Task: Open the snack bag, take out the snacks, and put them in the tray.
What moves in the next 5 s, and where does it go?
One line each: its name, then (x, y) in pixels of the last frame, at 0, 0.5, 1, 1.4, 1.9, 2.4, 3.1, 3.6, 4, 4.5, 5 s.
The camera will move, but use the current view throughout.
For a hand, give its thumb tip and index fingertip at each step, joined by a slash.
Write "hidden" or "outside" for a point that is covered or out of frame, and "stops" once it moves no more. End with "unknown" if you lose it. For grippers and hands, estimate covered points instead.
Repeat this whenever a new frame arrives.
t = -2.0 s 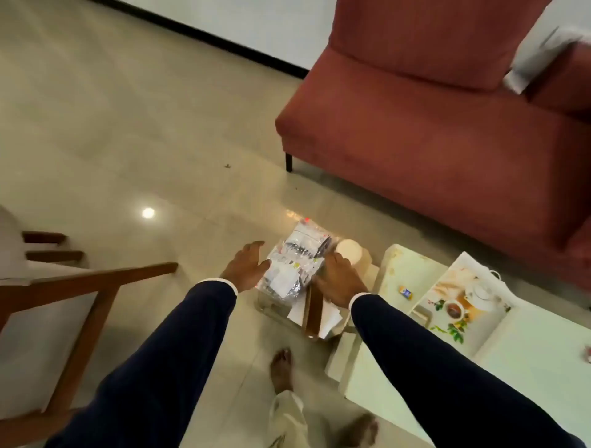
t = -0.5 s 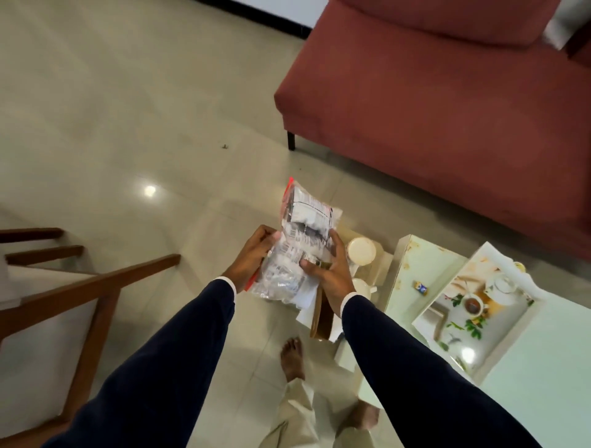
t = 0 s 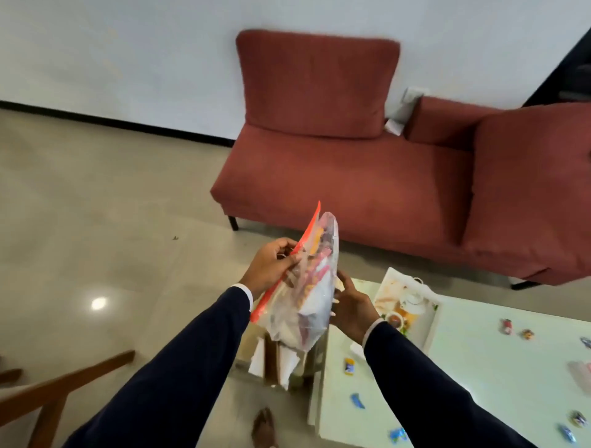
clear zip bag with red seal: (303, 282) (454, 306) (489, 313) (479, 312) (502, 323) (496, 324) (501, 327) (502, 327) (502, 326) (498, 331) (500, 335)
left hand: (299, 257)/(302, 252) (451, 252)/(460, 251) (508, 260)/(519, 263) (489, 262)/(488, 264) (489, 274)/(482, 281) (488, 281)/(498, 285) (494, 284)/(501, 286) (492, 283)/(497, 287) (489, 283)/(492, 286) (488, 288)/(491, 293) (495, 294)/(497, 295)
right hand: (328, 292)/(326, 272) (490, 326)/(474, 321) (521, 306)/(516, 293) (508, 277)/(502, 276) (491, 293)/(493, 292) (494, 287)/(498, 286) (493, 287)/(500, 286) (491, 290)/(498, 288) (489, 290)/(499, 288) (494, 285)/(497, 293) (496, 291)/(496, 294)

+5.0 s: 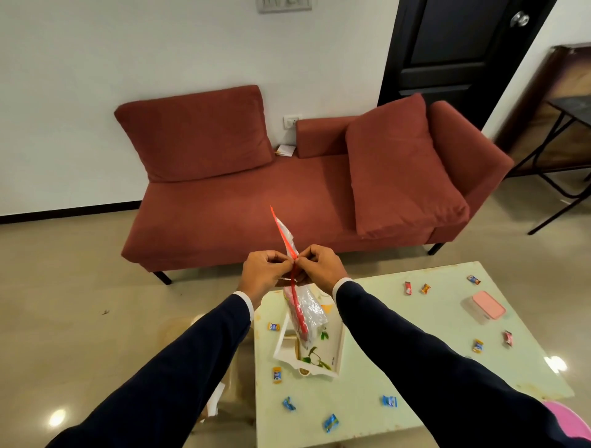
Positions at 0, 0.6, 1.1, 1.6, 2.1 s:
clear zip bag with red seal: (301, 294) (298, 291) (298, 289) (285, 271) (281, 276)
left hand: (293, 263)/(295, 263) (293, 261)/(297, 268) (250, 258)/(250, 268) (260, 255)/(259, 263) (239, 312)/(251, 318)
right hand: (296, 261)/(298, 263) (292, 260)/(298, 265) (343, 256)/(347, 256) (275, 287)/(277, 278) (284, 245)/(270, 246)

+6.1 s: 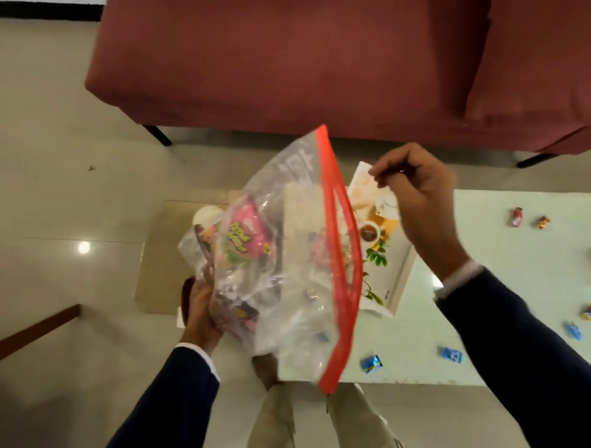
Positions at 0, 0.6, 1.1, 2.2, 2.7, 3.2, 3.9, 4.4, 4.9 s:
clear zip bag with red seal: (282, 259) (278, 252) (288, 255) (281, 248) (239, 233) (249, 239) (323, 239) (332, 251) (332, 247)
pink snack packet: (248, 236) (230, 229) (237, 227) (319, 239) (340, 258) stops
pink snack packet: hidden hidden hidden (343, 236) (389, 226) (348, 232) (347, 217) stops
black salted peanuts packet: (245, 309) (240, 300) (254, 302) (259, 293) (215, 275) (222, 279) (287, 278) (307, 284) (320, 280)
maroon and yellow aloo bhujia packet: (235, 323) (226, 316) (234, 316) (239, 308) (210, 295) (213, 296) (264, 289) (287, 299) (283, 287)
left hand: (217, 273)/(228, 270) (207, 258)/(216, 256) (208, 263)/(213, 254) (195, 257)/(207, 253) (170, 261)/(179, 253) (184, 257)/(207, 253) (227, 232)/(242, 235) (250, 242)/(264, 258) (269, 274)/(267, 256)
right hand: (385, 185)/(368, 176) (353, 216)/(354, 196) (352, 233)/(331, 223) (334, 240)/(340, 227) (394, 224)/(386, 215) (345, 214)/(330, 211) (370, 247)/(343, 232) (352, 271)/(344, 256) (344, 277)/(321, 268)

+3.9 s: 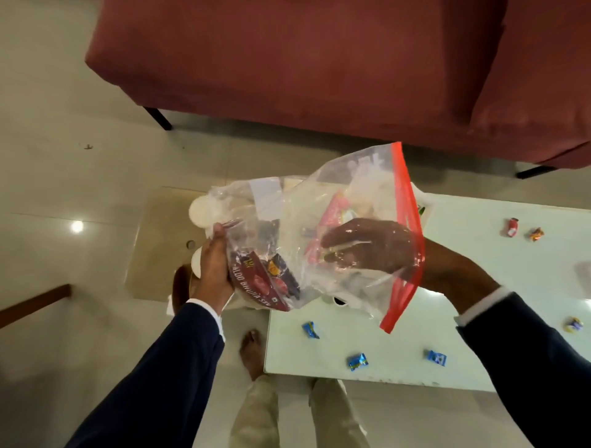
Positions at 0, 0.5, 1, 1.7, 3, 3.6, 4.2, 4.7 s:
clear zip bag with red seal: (319, 236) (327, 249) (326, 245) (250, 213) (320, 214) (331, 242) (269, 210) (266, 210)
black salted peanuts packet: (280, 272) (299, 279) (312, 276) (430, 192) hidden (354, 186) stops
maroon and yellow aloo bhujia packet: (256, 282) (279, 294) (275, 282) (235, 244) (276, 245) (302, 259) (452, 197) (395, 190)
left hand: (222, 223)/(236, 227) (245, 234)/(258, 251) (261, 268)/(260, 250) (216, 234)/(220, 225) (264, 221)/(260, 207) (260, 221)/(284, 220) (200, 188)/(208, 192) (204, 194)/(223, 183)
right hand: (365, 249)/(339, 232) (346, 270)/(338, 254) (337, 277)/(314, 267) (448, 181)/(438, 184) (383, 221)/(372, 200) (358, 252)/(346, 239) (460, 193)/(465, 184) (400, 176)/(396, 172)

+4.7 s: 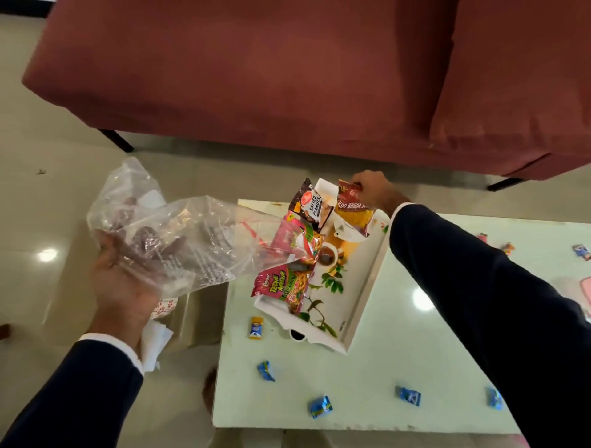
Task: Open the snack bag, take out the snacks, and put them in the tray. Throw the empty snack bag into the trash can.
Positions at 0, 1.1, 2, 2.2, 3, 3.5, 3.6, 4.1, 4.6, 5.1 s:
clear zip bag with red seal: (189, 238) (295, 225) hidden outside outside outside outside outside (557, 428) outside
left hand: (100, 223)/(132, 209) (162, 221)/(185, 207) unknown
right hand: (356, 194)/(352, 189) (422, 238)/(408, 207) unknown

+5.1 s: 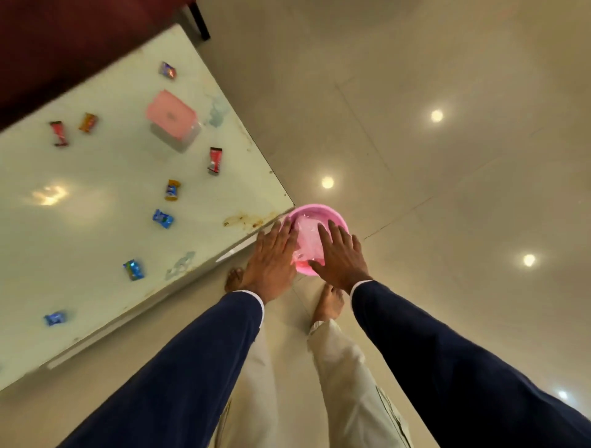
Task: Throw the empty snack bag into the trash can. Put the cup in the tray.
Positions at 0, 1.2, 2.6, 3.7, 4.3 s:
left hand: (292, 264)/(292, 225) outside outside outside outside
right hand: (309, 261)/(322, 224) outside outside outside outside

